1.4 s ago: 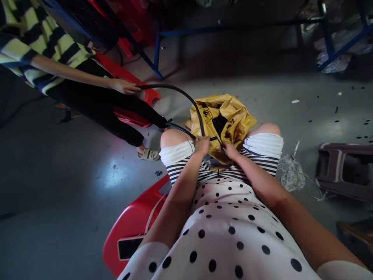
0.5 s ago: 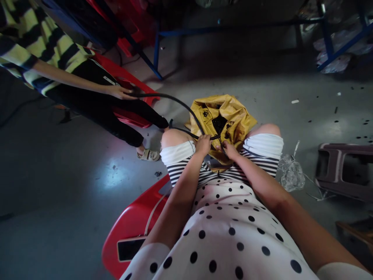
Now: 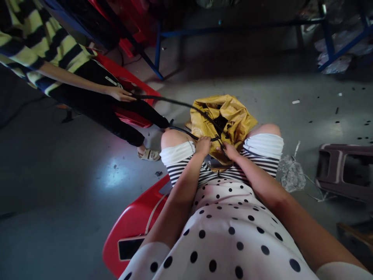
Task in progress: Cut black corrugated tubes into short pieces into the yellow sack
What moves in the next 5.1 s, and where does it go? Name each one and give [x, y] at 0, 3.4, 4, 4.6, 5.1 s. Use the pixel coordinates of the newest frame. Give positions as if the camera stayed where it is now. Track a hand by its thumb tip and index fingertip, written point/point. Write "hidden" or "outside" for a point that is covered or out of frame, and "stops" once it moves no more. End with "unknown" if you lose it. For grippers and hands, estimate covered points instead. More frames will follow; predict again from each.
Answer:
yellow woven sack: [223, 127] [223, 120] [217, 115] [220, 125] [216, 127]
black-handled scissors: [221, 144] [264, 103] [297, 80] [271, 112] [265, 114]
black corrugated tube: [188, 133] [188, 107] [153, 127] [134, 130] [182, 146]
left hand: [211, 142]/[211, 141] [190, 105]/[189, 107] [153, 88]/[152, 91] [185, 116]/[182, 108] [221, 161]/[218, 154]
right hand: [216, 148]/[220, 148] [256, 105]/[262, 99] [282, 86]/[292, 76] [266, 111]/[271, 108] [259, 115]/[263, 110]

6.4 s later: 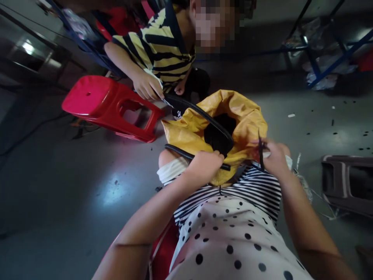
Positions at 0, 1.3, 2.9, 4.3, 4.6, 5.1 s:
yellow woven sack: [220, 135] [218, 144] stops
black-handled scissors: [261, 149] [251, 173] [245, 193] [227, 181] [224, 184] [227, 187]
black corrugated tube: [188, 156] [152, 178] [175, 183] [168, 189] [165, 195] [161, 197]
left hand: [214, 165]/[219, 165] [187, 194]/[191, 195] [211, 166]/[213, 159] [200, 173]/[202, 166] [196, 177]/[198, 170] [193, 177]/[195, 169]
right hand: [251, 151]/[253, 144] [250, 177]/[246, 171] [238, 199]/[240, 187] [216, 182]/[227, 184] [213, 188]/[224, 186] [219, 193]/[225, 188]

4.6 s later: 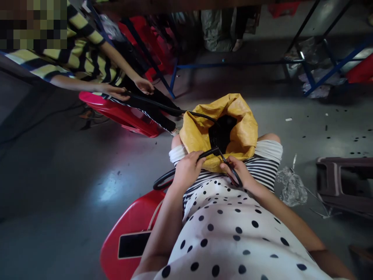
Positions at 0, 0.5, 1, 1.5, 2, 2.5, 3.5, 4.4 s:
black-handled scissors: [227, 164] [230, 165] [229, 165] [227, 162] [230, 165] [228, 162] hidden [227, 153]
black corrugated tube: [176, 170] [174, 169] [175, 168] [176, 167] [175, 168] [180, 166] [188, 163] [179, 154]
left hand: [203, 158]/[205, 153] [202, 155]/[203, 150] [207, 155]/[209, 150] [207, 155]/[210, 151] [206, 154]/[208, 149] [213, 155]/[216, 151] [221, 159]/[225, 153] [211, 144]/[212, 140]

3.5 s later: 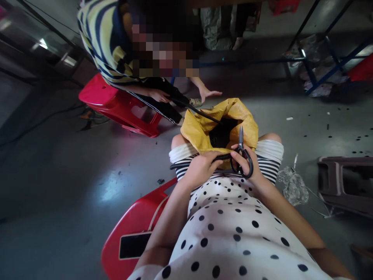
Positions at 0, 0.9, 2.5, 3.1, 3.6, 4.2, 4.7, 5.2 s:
yellow woven sack: [221, 131] [221, 131] [218, 128] [225, 123] [225, 126] stops
black-handled scissors: hidden [228, 153] [261, 126] [249, 127] [241, 128] [234, 124] [228, 135] [227, 136]
black corrugated tube: [188, 164] [179, 154] [176, 121] [176, 139] [188, 131] [194, 131] [195, 131] [196, 135]
left hand: [221, 160]/[225, 153] [211, 144]/[212, 140] [197, 132]/[197, 132] [217, 160]/[219, 161] [215, 135]/[212, 135] [217, 126]/[219, 126] [217, 125]/[219, 125] [217, 132]/[218, 131]

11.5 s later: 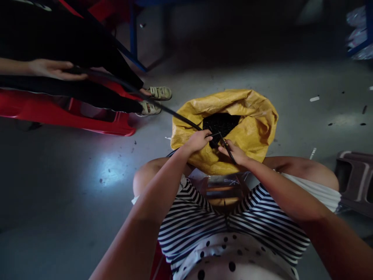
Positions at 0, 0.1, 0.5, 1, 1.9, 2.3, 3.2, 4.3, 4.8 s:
black-handled scissors: [226, 145] [226, 145] [226, 145] [225, 146] [234, 136] [229, 144] [227, 144] [226, 146] [235, 135]
left hand: [211, 138]/[212, 137] [212, 138]/[214, 138] [212, 138]/[214, 138] [212, 140]/[213, 139] [210, 133]/[212, 131] [210, 131]/[212, 129] [209, 135]/[211, 134] [212, 138]/[214, 137] [217, 141]/[218, 138]
right hand: [218, 148]/[222, 147] [218, 148]/[222, 147] [218, 147]/[222, 146] [218, 148]/[223, 149] [223, 139]/[228, 135] [219, 145]/[223, 143] [220, 145]/[224, 149] [219, 147]/[223, 151] [225, 136]/[229, 132]

